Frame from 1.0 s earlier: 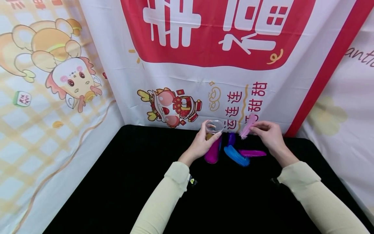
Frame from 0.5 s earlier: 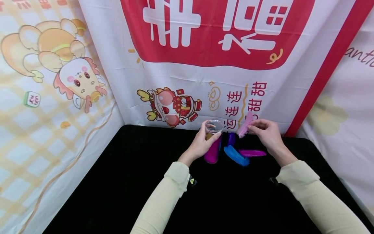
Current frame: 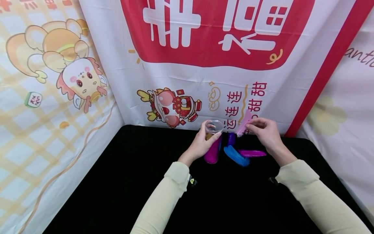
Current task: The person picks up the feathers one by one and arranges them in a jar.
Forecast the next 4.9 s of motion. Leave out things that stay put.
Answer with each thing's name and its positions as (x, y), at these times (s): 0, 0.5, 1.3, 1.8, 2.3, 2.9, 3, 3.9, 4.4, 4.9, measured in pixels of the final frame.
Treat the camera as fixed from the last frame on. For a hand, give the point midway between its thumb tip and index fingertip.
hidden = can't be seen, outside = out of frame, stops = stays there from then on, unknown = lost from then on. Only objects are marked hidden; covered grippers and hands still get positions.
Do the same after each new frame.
light pink feather: (244, 124) (242, 122) (237, 117) (236, 116) (235, 114) (232, 115) (231, 115) (226, 114) (222, 117) (221, 120)
right hand: (243, 124) (242, 122) (236, 118) (235, 118) (234, 115) (231, 116) (231, 116) (225, 115) (221, 117) (220, 120)

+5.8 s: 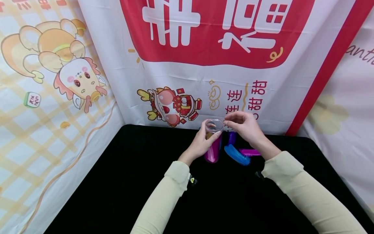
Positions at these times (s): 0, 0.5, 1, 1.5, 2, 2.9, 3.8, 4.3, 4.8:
right hand: (221, 120) (227, 123) (236, 124) (244, 127) (250, 130) (257, 136) (261, 142) (261, 145) (261, 146)

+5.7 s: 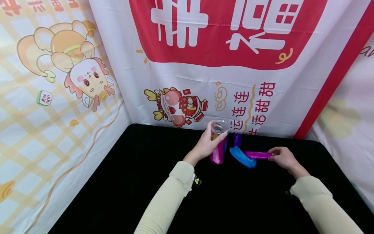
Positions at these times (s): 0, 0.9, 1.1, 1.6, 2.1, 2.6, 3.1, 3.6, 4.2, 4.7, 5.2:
magenta feather: (259, 155) (255, 151) (254, 151) (254, 147) (259, 149) (261, 149) (260, 146) (257, 145) (254, 140) (251, 134) (248, 129)
right hand: (265, 156) (261, 148) (259, 147) (259, 144) (261, 142) (261, 138) (258, 137) (256, 135) (254, 129) (251, 124) (249, 119)

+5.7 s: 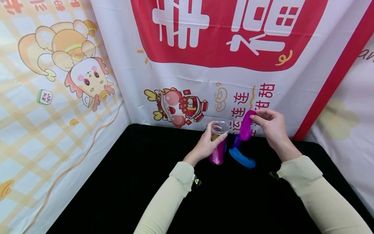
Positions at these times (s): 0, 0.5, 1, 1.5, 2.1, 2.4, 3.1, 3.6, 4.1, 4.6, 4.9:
magenta feather: (246, 125) (243, 120) (237, 114) (232, 112) (229, 115) (227, 118) (225, 123) (223, 126) (218, 153) hidden hidden
right hand: (247, 114) (245, 108) (240, 104) (236, 101) (232, 105) (230, 110) (227, 116) (225, 118) (224, 118) (230, 117) (232, 119)

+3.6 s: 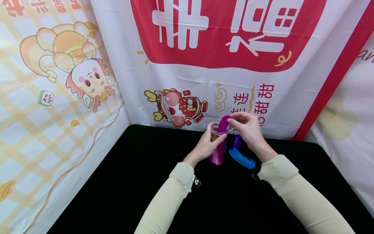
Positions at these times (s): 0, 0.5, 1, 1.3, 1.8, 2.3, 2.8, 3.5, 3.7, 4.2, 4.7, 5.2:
magenta feather: (223, 127) (218, 153) hidden hidden hidden hidden hidden hidden hidden hidden hidden hidden
right hand: (225, 118) (223, 119) (229, 117) (232, 119) (237, 122) (239, 124) (241, 129) (239, 135) (239, 137) (239, 139) (236, 141) (235, 141)

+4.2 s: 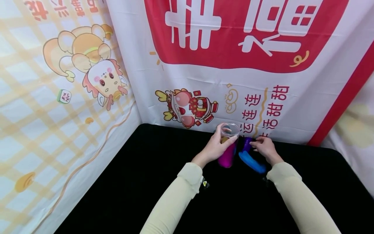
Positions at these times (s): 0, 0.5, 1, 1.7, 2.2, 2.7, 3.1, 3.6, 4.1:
dark purple feather: (247, 144) (247, 144) (248, 142) (251, 138) (253, 138) (254, 136) (254, 134) (254, 131) (253, 128)
right hand: (249, 141) (246, 144) (246, 143) (250, 138) (252, 137) (252, 136) (252, 134) (252, 130) (251, 128)

